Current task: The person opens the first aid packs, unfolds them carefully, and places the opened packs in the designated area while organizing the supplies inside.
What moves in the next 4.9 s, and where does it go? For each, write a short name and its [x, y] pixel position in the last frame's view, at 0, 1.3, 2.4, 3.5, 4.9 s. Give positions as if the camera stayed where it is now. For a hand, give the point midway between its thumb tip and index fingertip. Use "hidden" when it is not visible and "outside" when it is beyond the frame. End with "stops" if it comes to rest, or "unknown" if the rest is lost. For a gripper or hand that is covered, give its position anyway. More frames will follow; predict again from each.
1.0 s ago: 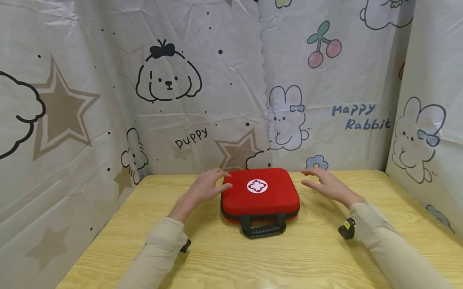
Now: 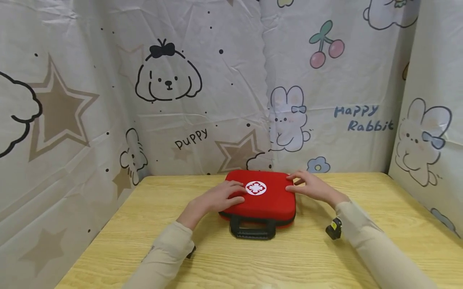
left hand: [245, 196] [237, 185] [266, 195] [270, 196] [273, 194]
right hand: [284, 183] [283, 199] [288, 194] [289, 201] [293, 209]

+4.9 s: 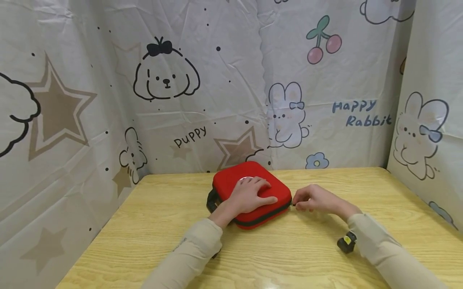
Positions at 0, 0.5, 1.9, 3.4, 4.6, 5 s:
left hand: [272, 190] [275, 188] [256, 197] [264, 190] [246, 194] [246, 199]
right hand: [292, 205] [283, 213] [296, 197] [288, 206] [288, 202] [290, 200]

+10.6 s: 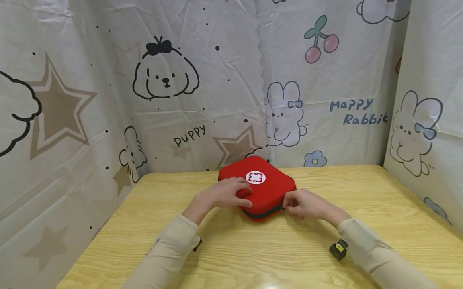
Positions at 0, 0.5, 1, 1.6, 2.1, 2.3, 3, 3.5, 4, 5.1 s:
left hand: [251, 198] [255, 199] [260, 199] [266, 197] [266, 195] [265, 195] [264, 199] [264, 199] [260, 200] [236, 195]
right hand: [285, 208] [286, 209] [284, 213] [279, 219] [272, 217] [271, 217] [273, 177] [270, 173] [274, 177] [277, 191]

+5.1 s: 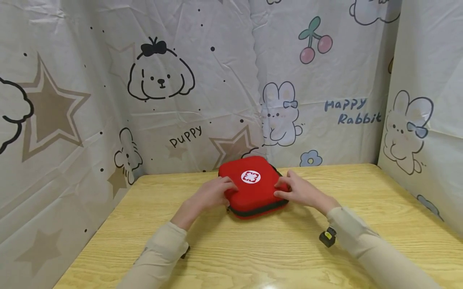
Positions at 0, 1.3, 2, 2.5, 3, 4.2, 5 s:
left hand: [232, 195] [246, 192] [277, 202] [277, 199] [277, 200] [275, 195] [269, 185]

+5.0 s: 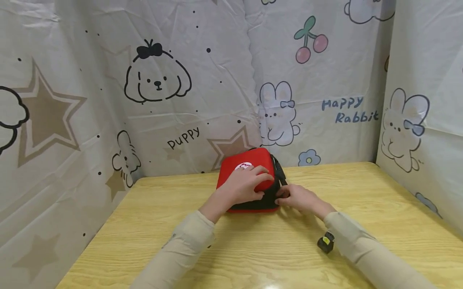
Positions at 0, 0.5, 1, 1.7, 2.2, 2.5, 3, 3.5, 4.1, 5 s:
red first aid case: [249, 182] [252, 181] [252, 184] [249, 187] [252, 192] [253, 193] [261, 196] stops
left hand: [266, 185] [249, 171] [229, 170] [198, 194] [193, 213] [194, 215] [197, 208] [196, 208] [216, 191] [262, 182]
right hand: [274, 198] [281, 199] [288, 198] [305, 199] [310, 199] [312, 201] [323, 204] stops

